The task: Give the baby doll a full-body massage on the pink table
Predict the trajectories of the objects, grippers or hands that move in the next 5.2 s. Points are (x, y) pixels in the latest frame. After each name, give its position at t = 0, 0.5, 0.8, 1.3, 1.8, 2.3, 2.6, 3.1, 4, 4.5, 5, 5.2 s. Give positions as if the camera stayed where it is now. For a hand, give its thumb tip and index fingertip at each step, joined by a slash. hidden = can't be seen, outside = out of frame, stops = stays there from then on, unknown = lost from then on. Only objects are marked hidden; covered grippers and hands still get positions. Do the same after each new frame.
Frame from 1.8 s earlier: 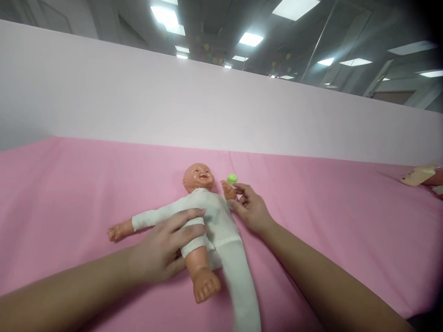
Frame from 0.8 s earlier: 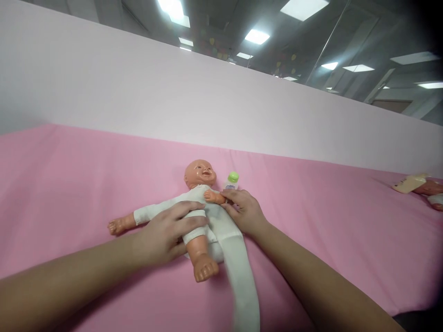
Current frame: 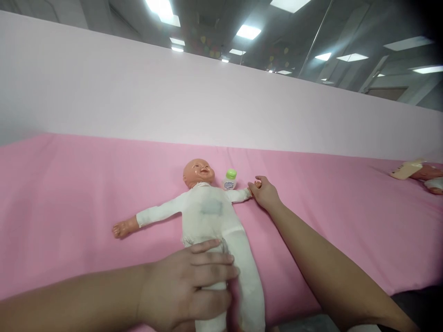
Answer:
baby doll in white outfit: (209, 222) (208, 218) (209, 220) (208, 221) (209, 219) (209, 220) (208, 220) (208, 223) (193, 218) (195, 221) (196, 220) (190, 221)
left hand: (214, 322)/(233, 303) (197, 231)/(207, 212) (201, 247)/(213, 226) (213, 320)/(232, 298) (201, 233)/(210, 213) (207, 268)/(222, 243) (208, 318)/(229, 307) outside/(238, 299) (182, 200)/(167, 214) (179, 202)/(172, 199) (167, 194)/(156, 198) (165, 186)/(159, 186)
right hand: (250, 182)/(256, 178) (224, 201)/(216, 192) (237, 190)/(240, 174) (248, 184)/(255, 181) (225, 200)/(218, 189) (242, 184)/(248, 174) (251, 186)/(257, 181) (251, 187)/(258, 179) (220, 238)/(206, 210) (216, 276)/(190, 264) unknown

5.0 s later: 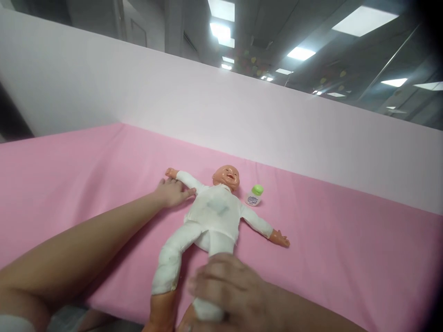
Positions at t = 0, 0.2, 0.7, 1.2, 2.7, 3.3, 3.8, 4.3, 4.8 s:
baby doll in white outfit: (214, 219) (213, 217) (215, 215) (215, 216) (217, 216) (224, 216) (222, 215) (216, 216) (222, 216)
left hand: (196, 188)/(184, 189) (197, 181)/(190, 179) (212, 199)/(216, 185) (192, 169)/(194, 174) (190, 168)/(188, 171) (220, 196)/(228, 186) (214, 185)/(217, 177) (185, 162)/(184, 168) (222, 198)/(233, 192)

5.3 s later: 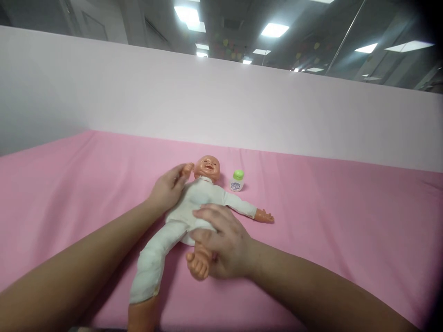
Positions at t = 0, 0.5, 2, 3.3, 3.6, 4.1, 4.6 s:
right hand: (195, 260)/(192, 239) outside/(169, 317) (187, 317)/(170, 305) (190, 310)/(170, 299) (210, 230)/(204, 218) (201, 253)/(198, 231) outside/(171, 311)

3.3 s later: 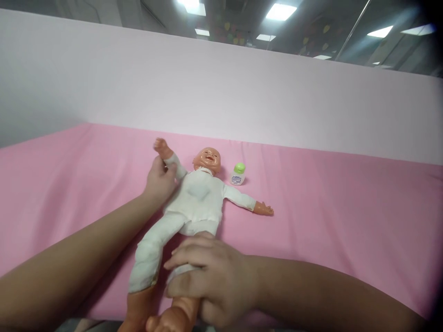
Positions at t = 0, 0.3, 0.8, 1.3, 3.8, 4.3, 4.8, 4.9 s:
baby doll in white outfit: (196, 204) (198, 203) (195, 202) (196, 203) (186, 201) (189, 200) (195, 204) (196, 205)
left hand: (175, 166)/(174, 161) (191, 187)/(204, 171) (185, 169)/(182, 169) (151, 167)/(148, 164) unknown
right hand: (190, 302)/(170, 292) (210, 224)/(203, 212) (200, 247)/(197, 225) outside/(171, 303) (226, 196)/(222, 183) (227, 194)/(224, 182) (230, 197)/(224, 188) (231, 198)/(223, 188)

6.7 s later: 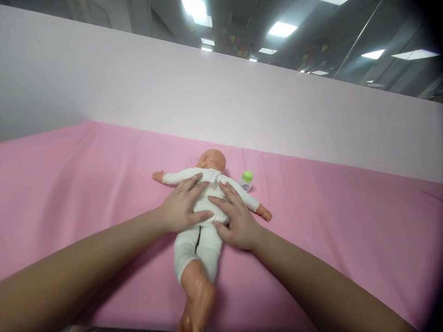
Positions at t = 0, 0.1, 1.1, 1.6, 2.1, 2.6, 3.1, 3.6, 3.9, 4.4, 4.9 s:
baby doll in white outfit: (207, 205) (206, 205) (203, 197) (202, 197) (200, 198) (201, 204) (202, 205) (203, 217) stops
left hand: (212, 215)/(211, 184) (208, 205)/(203, 179) (210, 230)/(210, 209) (207, 232)/(208, 211) (206, 223)/(200, 219) (203, 213)/(204, 213) (200, 213)/(205, 212) (204, 214)/(204, 216) (203, 207)/(208, 200) (205, 211)/(211, 202) (206, 210)/(212, 195)
right hand: (218, 223)/(210, 198) (217, 223)/(211, 198) (202, 239)/(207, 213) (212, 235)/(209, 211) (213, 220)/(207, 218) (212, 220)/(212, 214) (215, 216)/(214, 211) (212, 220)/(208, 217) (215, 211)/(213, 205) (213, 213)/(209, 203) (212, 213)/(210, 196)

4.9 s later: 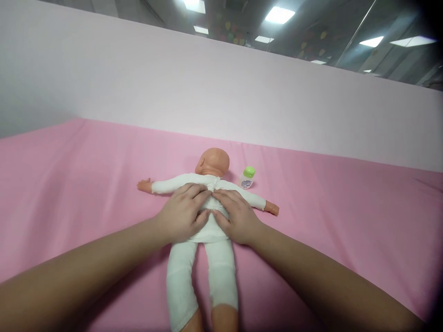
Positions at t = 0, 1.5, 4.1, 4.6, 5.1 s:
baby doll in white outfit: (206, 215) (204, 211) hidden (245, 249) (215, 230)
left hand: (208, 210)/(214, 193) (190, 186)/(180, 193) unknown
right hand: (215, 212)/(211, 194) (218, 205)/(219, 185) unknown

